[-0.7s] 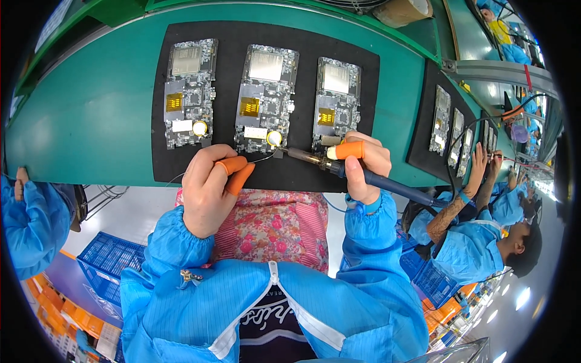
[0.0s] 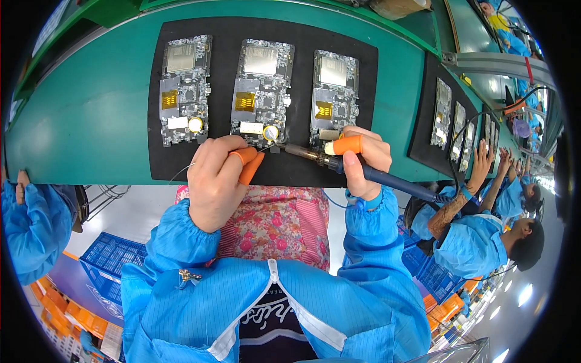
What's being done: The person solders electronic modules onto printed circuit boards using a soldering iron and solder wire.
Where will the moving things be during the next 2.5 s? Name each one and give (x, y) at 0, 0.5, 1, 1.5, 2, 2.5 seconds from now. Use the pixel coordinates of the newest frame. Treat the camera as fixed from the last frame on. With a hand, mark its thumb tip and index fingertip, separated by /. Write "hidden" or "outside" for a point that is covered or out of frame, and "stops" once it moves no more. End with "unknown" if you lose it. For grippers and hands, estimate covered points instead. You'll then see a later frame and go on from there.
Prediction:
soldering iron with dark blue handle: (354, 168) (354, 169) (354, 169) (354, 170) (355, 171) (384, 152)
thin silver solder wire: (256, 152) (249, 160) (250, 159) (253, 155) (256, 151) (243, 161)
left hand: (251, 161)/(246, 153) (241, 167)/(236, 159) (238, 167)/(236, 159) (243, 161)/(242, 152) (245, 159)/(242, 151) (233, 169)/(229, 163)

